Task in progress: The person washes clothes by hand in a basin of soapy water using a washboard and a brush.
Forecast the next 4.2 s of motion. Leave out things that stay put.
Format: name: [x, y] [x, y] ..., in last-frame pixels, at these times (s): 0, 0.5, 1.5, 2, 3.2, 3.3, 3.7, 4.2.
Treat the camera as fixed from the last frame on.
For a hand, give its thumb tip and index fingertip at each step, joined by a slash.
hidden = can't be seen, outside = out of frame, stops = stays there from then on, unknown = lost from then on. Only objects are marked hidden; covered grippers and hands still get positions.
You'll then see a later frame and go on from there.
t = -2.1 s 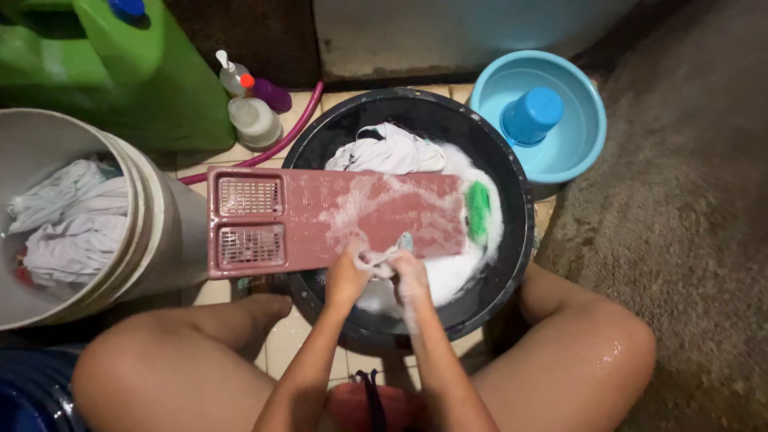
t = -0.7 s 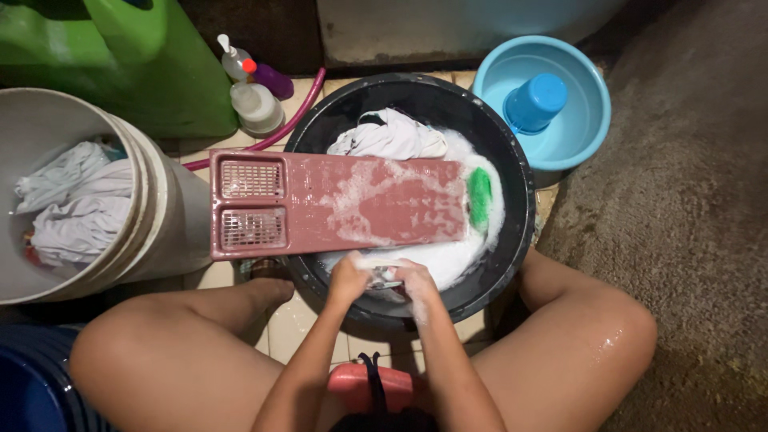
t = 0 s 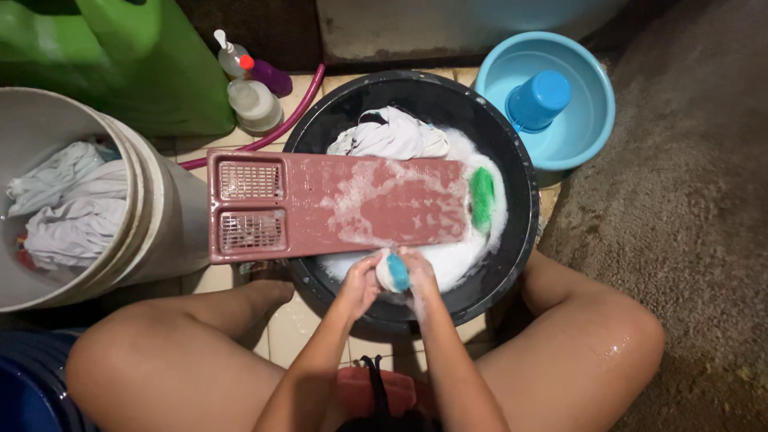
small white sock with teal patches: [392, 272] [404, 277] [392, 282] [406, 246] [400, 291] [402, 285] [419, 249] [412, 224]
left hand: [374, 256]/[392, 254] [373, 261]/[373, 263] [412, 276]/[412, 264] [399, 232]/[407, 228] [395, 270]/[392, 273] [406, 279]/[405, 280] [419, 275]/[417, 266] [372, 248]/[376, 244]
right hand: [403, 251]/[398, 252] [457, 256]/[459, 258] [410, 261]/[404, 259] [449, 229]/[425, 221] [438, 262]/[438, 266] [435, 258]/[433, 260] [447, 238]/[414, 225] [415, 222]/[415, 202]

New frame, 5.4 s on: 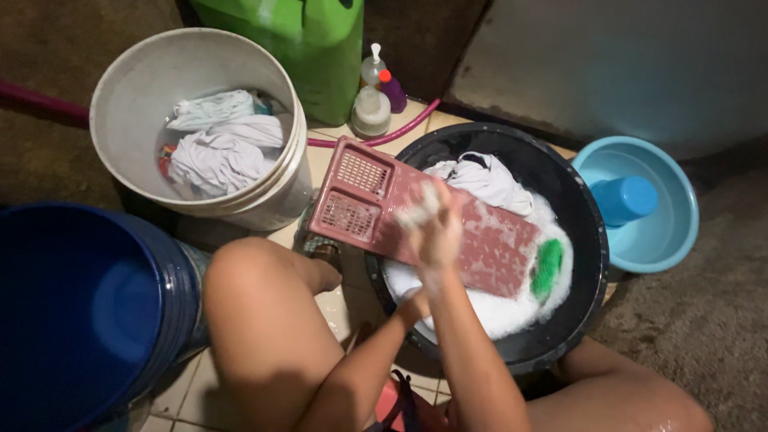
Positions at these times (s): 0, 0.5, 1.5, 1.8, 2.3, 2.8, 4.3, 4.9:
small white sock with teal patches: [419, 209] [227, 155] stops
pale lavender shirt: hidden hidden [452, 315] [479, 304] [516, 294] [466, 262] [619, 184] [506, 178]
left hand: [440, 276]/[449, 281] [423, 300]/[425, 297] [429, 315]/[440, 298] [446, 308]/[460, 289] [466, 299]/[461, 277] [421, 224]/[420, 218] unknown
right hand: [461, 200]/[434, 178] [471, 274]/[468, 280] [453, 309]/[447, 306] [502, 299]/[506, 301] [602, 279]/[607, 283] [560, 251]/[591, 223] outside [621, 230]/[606, 218]

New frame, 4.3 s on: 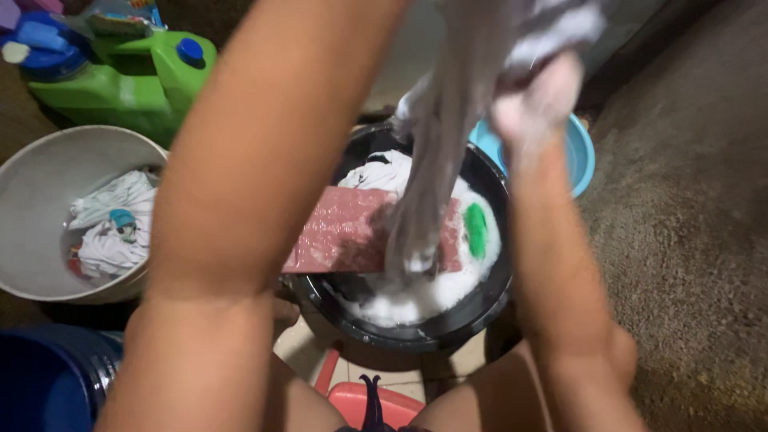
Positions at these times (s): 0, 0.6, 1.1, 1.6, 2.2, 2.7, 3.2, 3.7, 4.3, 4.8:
pale lavender shirt: [444, 132] [388, 160] [366, 206] [370, 212] [363, 208] [369, 214] [377, 212] [372, 211] [381, 234] [376, 227]
green scrub brush: [475, 229] [475, 229] [464, 241] [374, 246] [389, 236] [333, 248] [318, 258] [322, 244] [375, 236] [391, 253]
right hand: [543, 24]/[509, 9] [501, 174]/[488, 168] [459, 251]/[477, 243] [370, 258]/[382, 244] [388, 242]/[401, 233] [351, 256]/[362, 250] [359, 264]/[371, 259] [348, 262]/[356, 253] [379, 252]/[387, 248] [395, 265]/[407, 254]

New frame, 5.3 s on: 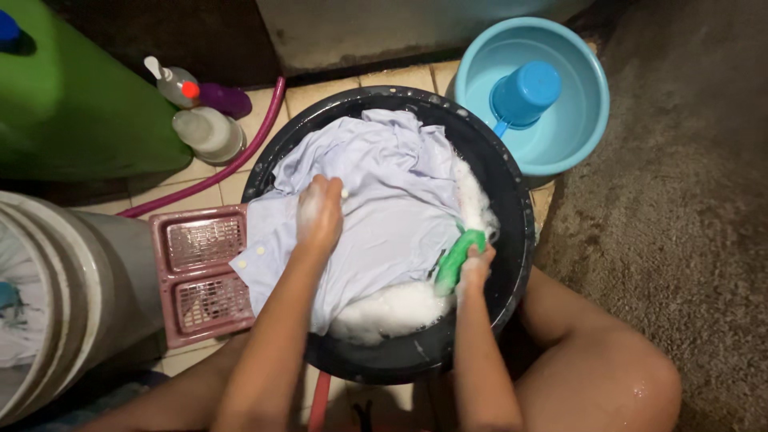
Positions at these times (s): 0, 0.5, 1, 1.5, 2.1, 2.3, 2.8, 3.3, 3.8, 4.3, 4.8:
pale lavender shirt: [360, 216] [336, 228] [339, 227] [333, 219] [337, 215] [342, 216] [343, 215] [326, 235] [345, 226] [354, 264] [348, 262]
green scrub brush: [457, 259] [374, 234] [432, 234] [393, 239] [391, 233] [422, 290] [393, 346] [402, 255] [490, 215] [379, 205] [401, 206]
left hand: [337, 196]/[337, 188] [288, 300]/[280, 287] [294, 291]/[291, 289] [388, 245]/[369, 221] [386, 263]/[388, 263] [363, 208]/[367, 189] [381, 224]/[380, 218] [286, 264]/[308, 250] [362, 204]/[372, 192] [281, 263]/[282, 273] [247, 274]/[250, 301]
right hand: [474, 243]/[481, 238] [371, 241]/[374, 228] [433, 228]/[446, 217] [394, 249]/[409, 230] [384, 206]/[389, 212] [411, 271]/[399, 253] [375, 341]/[373, 306] [389, 245]/[412, 193] [469, 200]/[471, 165] [338, 237]/[349, 218] [374, 226]/[380, 207]

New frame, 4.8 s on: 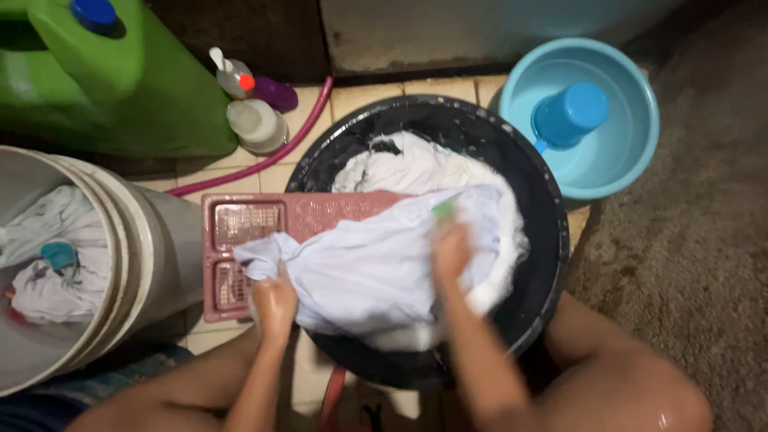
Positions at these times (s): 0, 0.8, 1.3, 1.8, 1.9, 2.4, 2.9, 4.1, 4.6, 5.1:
pale lavender shirt: [378, 264] [365, 265] [372, 270] [370, 274] [377, 271] [376, 272] [409, 274] [421, 303] [421, 292] [423, 287]
green scrub brush: [443, 215] [439, 212] [431, 206] [454, 210] [458, 208] [476, 244] [542, 354] stops
left hand: [282, 265]/[281, 292] [266, 273]/[253, 283] [297, 284]/[278, 296] [289, 283]/[286, 292] [294, 281]/[290, 289] [295, 273]/[288, 282] [390, 295]/[408, 289] [385, 264]/[407, 267] [414, 311]/[425, 320] [398, 296]/[407, 287]
right hand: [408, 231]/[415, 214] [432, 221]/[436, 220] [425, 220]/[437, 213] [440, 221]/[448, 214] [436, 223]/[444, 213] [475, 237]/[491, 220] [389, 318]/[413, 299] [424, 280]/[416, 286] [439, 263]/[422, 255] [394, 284]/[399, 264]

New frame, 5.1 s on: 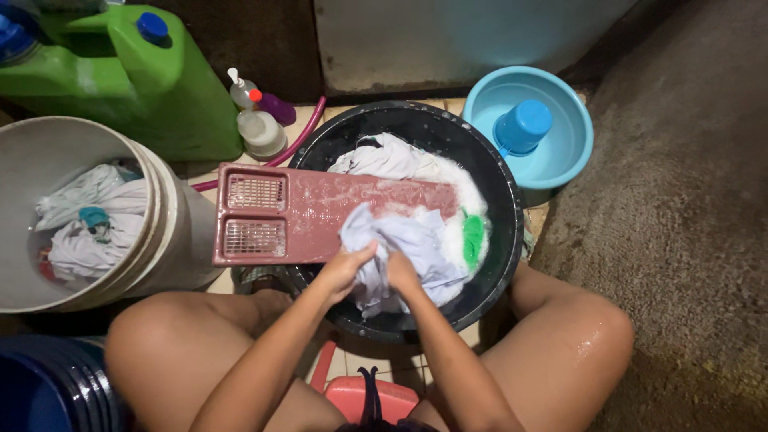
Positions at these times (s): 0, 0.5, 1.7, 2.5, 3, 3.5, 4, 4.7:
pale lavender shirt: [398, 254] [402, 260] [384, 251] [384, 246] [389, 259] [394, 247] [365, 239] [353, 235]
green scrub brush: [473, 239] [473, 239] [473, 239] [473, 239] [473, 239] [473, 239] [473, 239] [386, 195]
left hand: [376, 246]/[384, 245] [375, 242]/[391, 250] [340, 250]/[349, 243] [382, 228]/[392, 218] [386, 241]/[397, 232] [357, 213]/[356, 211] [301, 196]/[297, 189] [317, 231]/[315, 229]
right hand: [375, 261]/[380, 246] [375, 249]/[370, 244] [430, 248]/[425, 244] [415, 226]/[401, 229] [384, 244]/[378, 239] [475, 212]/[477, 205] [376, 226]/[379, 210] [398, 231]/[411, 221]

